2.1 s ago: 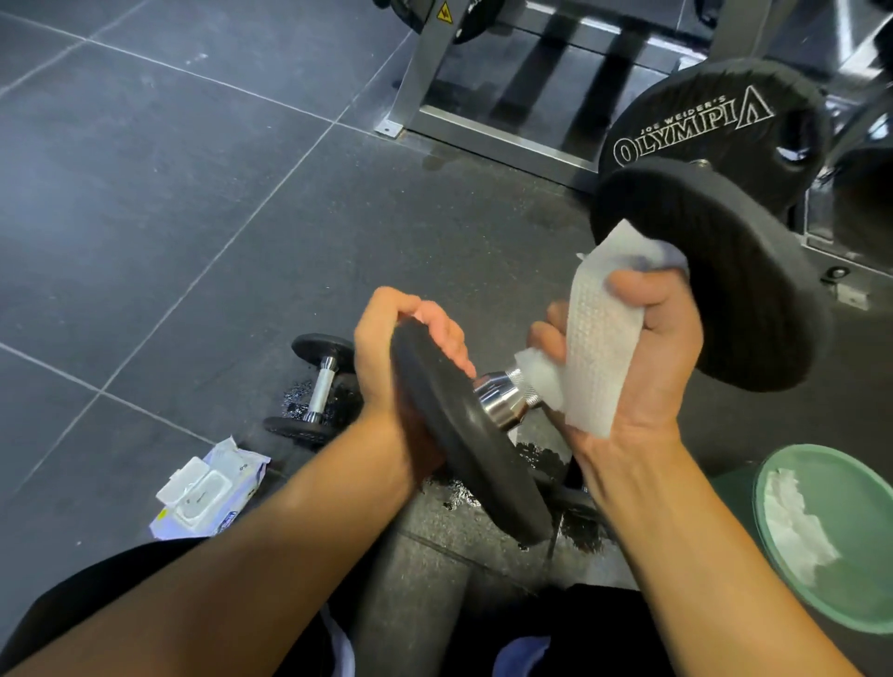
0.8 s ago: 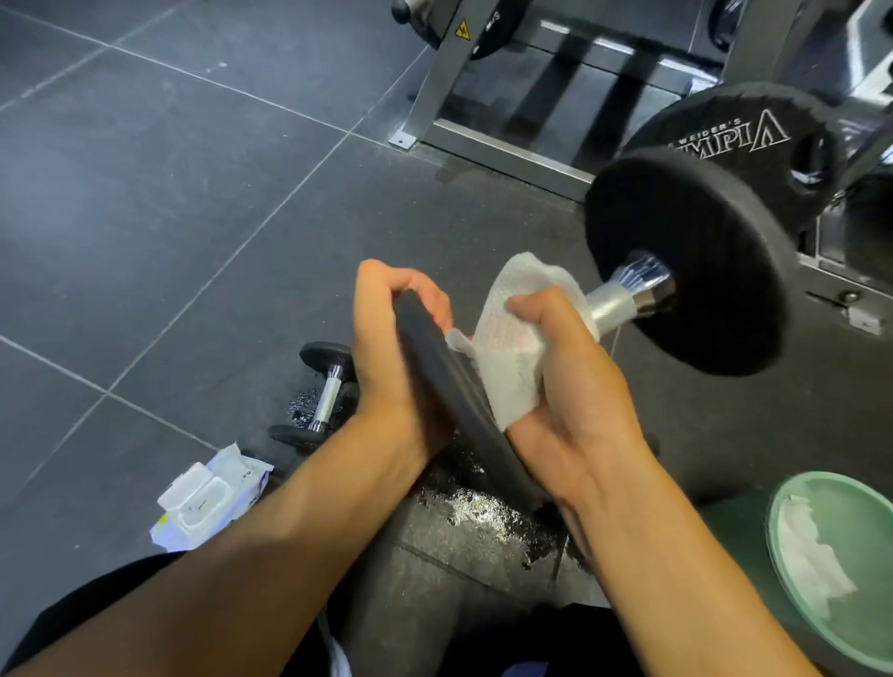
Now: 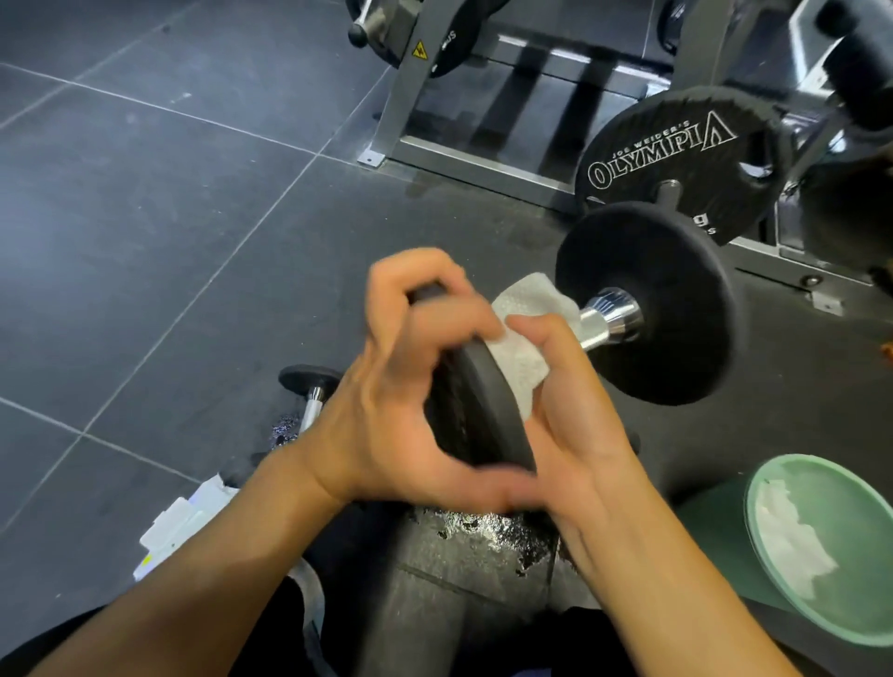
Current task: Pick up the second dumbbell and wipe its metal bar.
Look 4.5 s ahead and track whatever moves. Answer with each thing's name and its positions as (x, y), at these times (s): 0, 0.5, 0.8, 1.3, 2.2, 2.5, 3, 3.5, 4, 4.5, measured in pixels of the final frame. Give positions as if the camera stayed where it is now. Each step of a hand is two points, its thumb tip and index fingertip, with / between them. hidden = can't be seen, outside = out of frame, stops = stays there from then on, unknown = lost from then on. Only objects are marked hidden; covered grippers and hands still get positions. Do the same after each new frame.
black dumbbell with chrome bar: (558, 345) (550, 343) (553, 350) (534, 336) (525, 328) (533, 324) (524, 334) (521, 345) (526, 356) (533, 365)
white wet wipe: (527, 332) (507, 346) (540, 320) (505, 324) (498, 335) (499, 330) (507, 335) (510, 341) (518, 349) (521, 352)
left hand: (535, 412)/(488, 313) (414, 292)/(436, 320) (395, 288)/(411, 267) (512, 429)/(453, 304) (395, 270)/(491, 335) (504, 367)/(440, 300) (426, 314)/(449, 330) (408, 296)/(468, 356) (382, 300)/(427, 334) (430, 337)/(455, 318)
right hand: (494, 328)/(452, 327) (487, 327)/(469, 316) (514, 324)/(499, 337) (494, 313)/(465, 320) (482, 319)/(456, 321) (479, 312)/(477, 305) (497, 312)/(483, 299) (502, 338)/(503, 295) (521, 330)/(519, 309) (537, 325)/(523, 311)

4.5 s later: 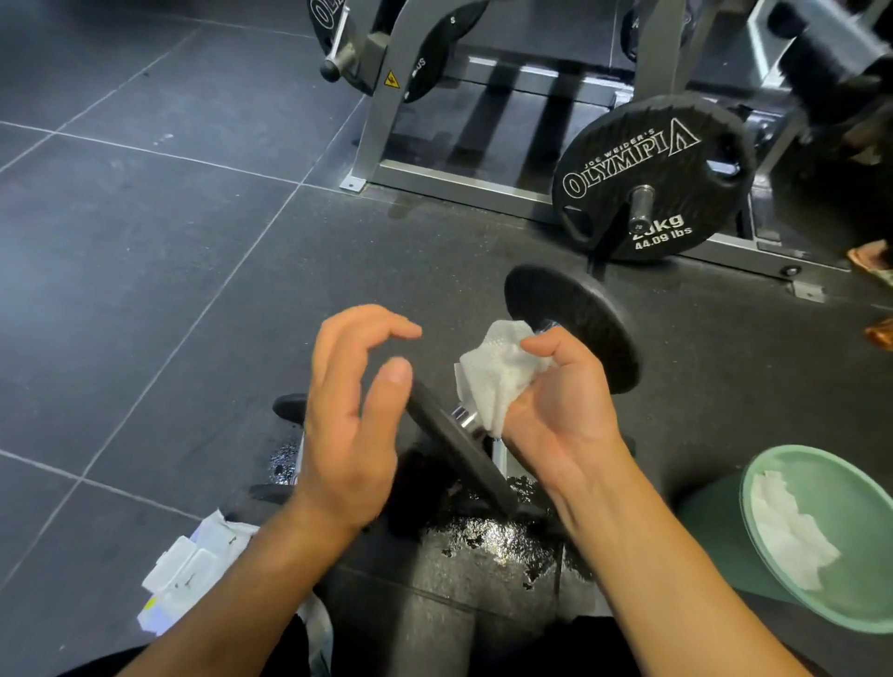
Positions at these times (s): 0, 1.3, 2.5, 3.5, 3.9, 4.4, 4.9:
black dumbbell with chrome bar: (509, 384) (504, 393) (494, 384) (490, 399) (509, 389) (513, 399) (518, 362)
white wet wipe: (497, 371) (500, 372) (483, 364) (494, 370) (511, 367) (513, 389) (500, 364)
left hand: (402, 368)/(426, 347) (380, 363)/(410, 354) (314, 381)/(361, 359) (392, 382)/(426, 400) (347, 365)/(367, 385) (424, 453)/(438, 406) (455, 459)/(448, 377)
right hand: (509, 345)/(497, 332) (509, 337)/(490, 324) (493, 337)/(476, 320) (487, 341)/(473, 347) (502, 337)/(498, 330) (492, 333)/(525, 349) (492, 312)/(507, 318)

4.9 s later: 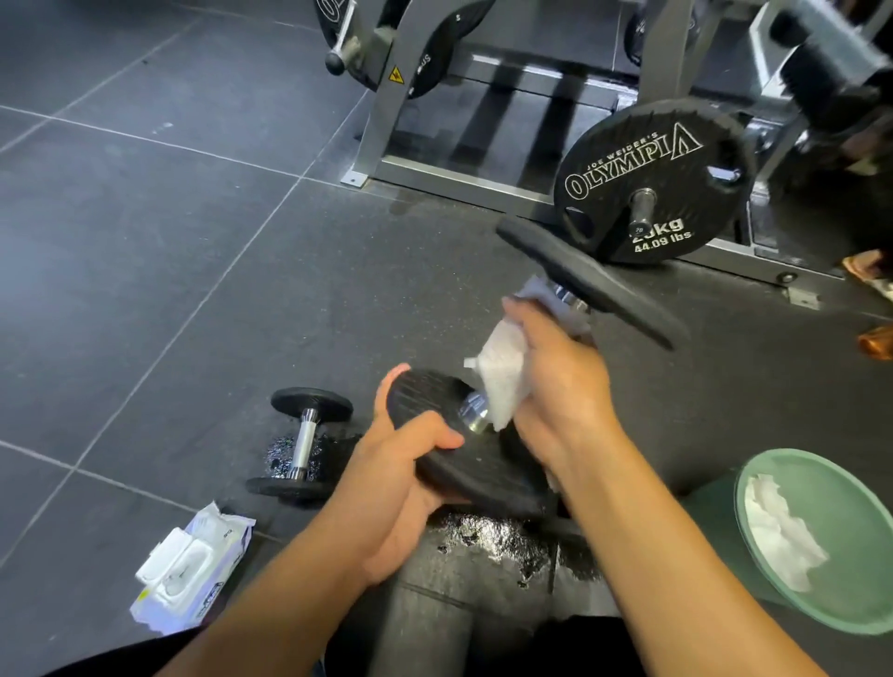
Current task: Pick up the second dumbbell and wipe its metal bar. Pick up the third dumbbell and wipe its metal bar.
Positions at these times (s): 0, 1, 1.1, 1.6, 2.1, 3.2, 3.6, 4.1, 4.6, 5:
black dumbbell with chrome bar: (525, 359) (565, 356) (552, 358) (511, 388) (452, 382) (393, 444) stops
black dumbbell with chrome bar: (507, 464) (507, 464) (507, 464) (507, 464) (507, 464) (507, 464) (507, 464) (507, 464) (549, 425) (628, 472)
white wet wipe: (507, 360) (530, 373) (542, 382) (507, 384) (512, 368) (486, 389) (504, 386) (586, 382) (641, 391) (711, 341)
left hand: (461, 454)/(453, 373) (478, 402)/(456, 321) (456, 409)/(472, 384) (437, 405)/(403, 333) (420, 428)/(404, 404) (382, 483)/(376, 486) (381, 474)/(384, 479) (476, 498)/(478, 530) (524, 499)/(524, 502) (506, 531)/(504, 528)
right hand: (499, 309)/(515, 315) (525, 324)/(552, 335) (504, 330)/(538, 337) (504, 343)/(501, 334) (508, 381)/(509, 343) (478, 387)/(467, 366) (496, 381)/(490, 358) (573, 378)/(570, 350) (632, 384)/(636, 360) (695, 366)/(700, 321)

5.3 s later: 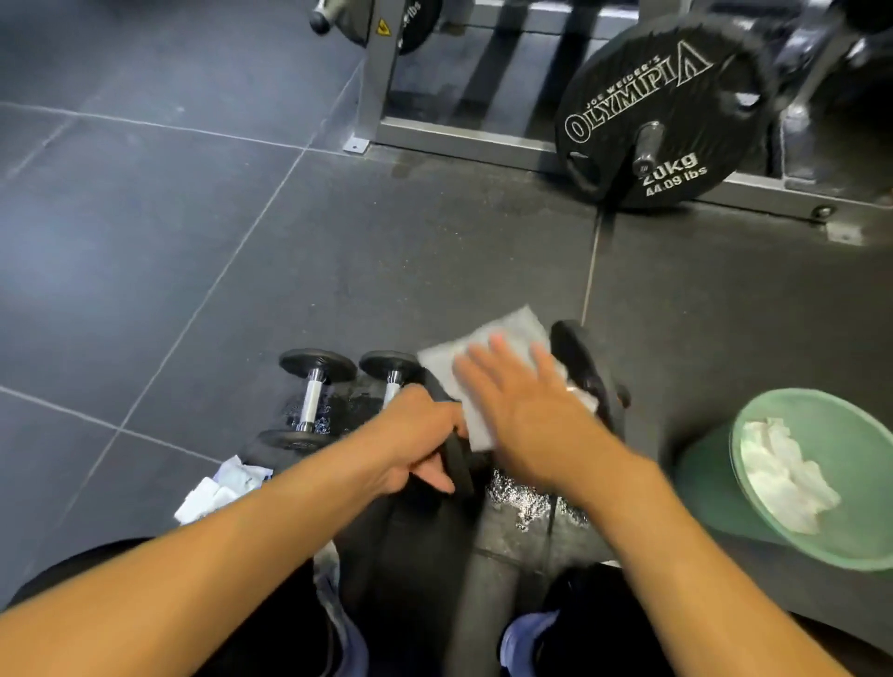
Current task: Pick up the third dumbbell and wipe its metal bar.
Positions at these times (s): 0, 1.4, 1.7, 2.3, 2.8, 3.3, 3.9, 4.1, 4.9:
black dumbbell with chrome bar: (513, 405) (450, 442) (483, 356) (525, 343) (515, 323) (518, 300) (487, 334) (481, 338) (435, 312)
white wet wipe: (488, 357) (516, 373) (537, 301) (577, 291) (561, 285) (511, 305) (505, 330) (495, 337) (485, 303)
left hand: (462, 434)/(461, 435) (378, 318)/(407, 339) (383, 324)/(410, 290) (475, 407)/(483, 377) (465, 365)/(478, 355) (456, 352)/(467, 347) (494, 435)/(439, 376) (481, 424)/(436, 370) (432, 363)/(385, 355)
right hand: (502, 426)/(464, 345) (502, 338)/(499, 344) (536, 270)/(553, 273) (581, 258)/(609, 260) (565, 242)/(572, 245) (492, 294)/(504, 281) (499, 304)/(506, 306) (493, 311)/(492, 310) (482, 271)/(464, 286)

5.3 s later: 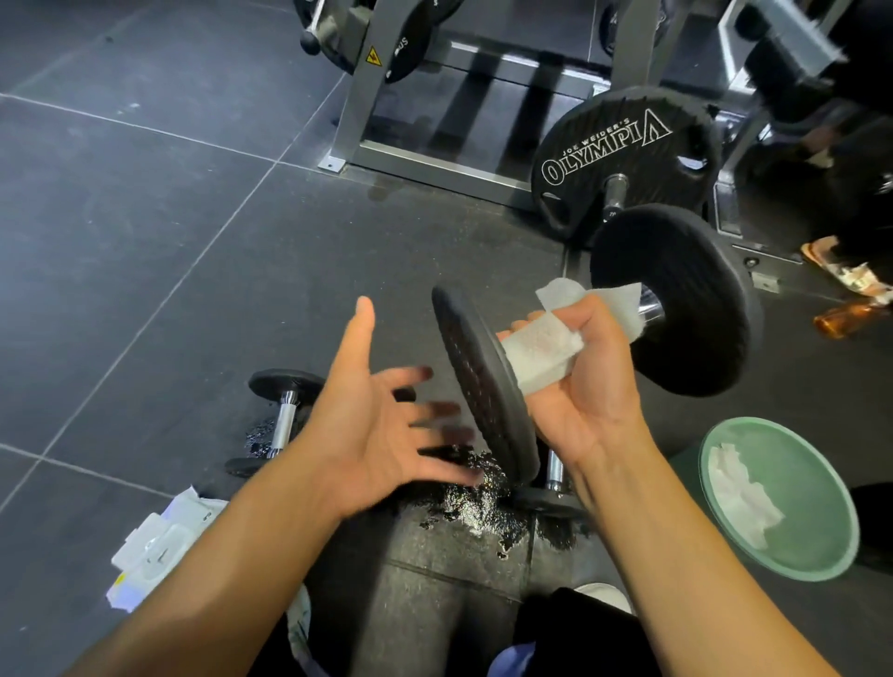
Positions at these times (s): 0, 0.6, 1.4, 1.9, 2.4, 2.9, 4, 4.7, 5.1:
black dumbbell with chrome bar: (575, 343) (565, 352) (551, 351) (537, 350) (568, 350) (566, 357) (546, 348) stops
white wet wipe: (555, 338) (537, 347) (521, 355) (507, 356) (544, 343) (541, 349) (524, 352) (531, 348) (524, 347)
left hand: (384, 296)/(460, 373) (425, 261)/(436, 244) (406, 283)/(523, 349) (371, 279)/(470, 316) (475, 366)/(443, 265) (551, 446)/(479, 289) (418, 297)/(522, 356) (427, 298)/(524, 349) (544, 480)/(507, 336)
right hand: (543, 317)/(565, 333) (513, 327)/(525, 340) (505, 328)/(525, 337) (497, 323)/(508, 335) (526, 316)/(534, 337) (523, 320)/(515, 338) (506, 329)/(494, 328) (510, 321)/(503, 340) (505, 316)/(497, 319)

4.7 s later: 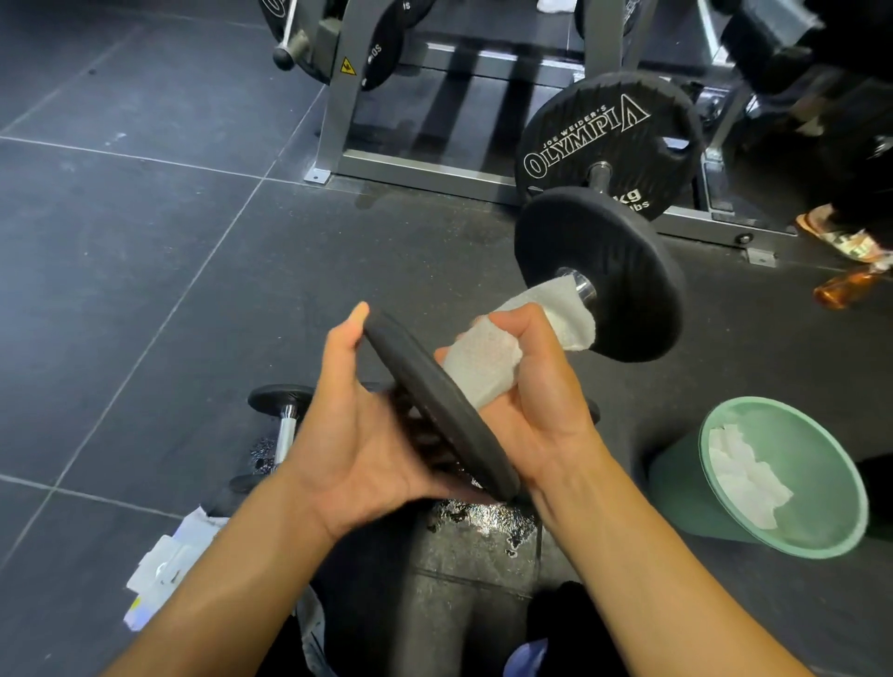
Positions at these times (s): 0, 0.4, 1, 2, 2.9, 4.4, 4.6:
black dumbbell with chrome bar: (519, 339) (520, 344) (533, 332) (529, 337) (557, 347) (541, 354) (540, 363)
white wet wipe: (500, 349) (497, 348) (513, 352) (509, 346) (550, 354) (545, 354) (540, 363)
left hand: (388, 310)/(492, 351) (517, 481)/(467, 341) (387, 315)/(485, 358) (496, 442)/(417, 310) (508, 484)/(447, 331) (465, 378)/(430, 328) (483, 414)/(403, 302)
right hand: (476, 324)/(473, 343) (473, 319)/(471, 322) (502, 316)/(509, 325) (491, 317)/(503, 328) (558, 290)/(571, 316) (550, 282)/(579, 324) (545, 294)/(573, 333)

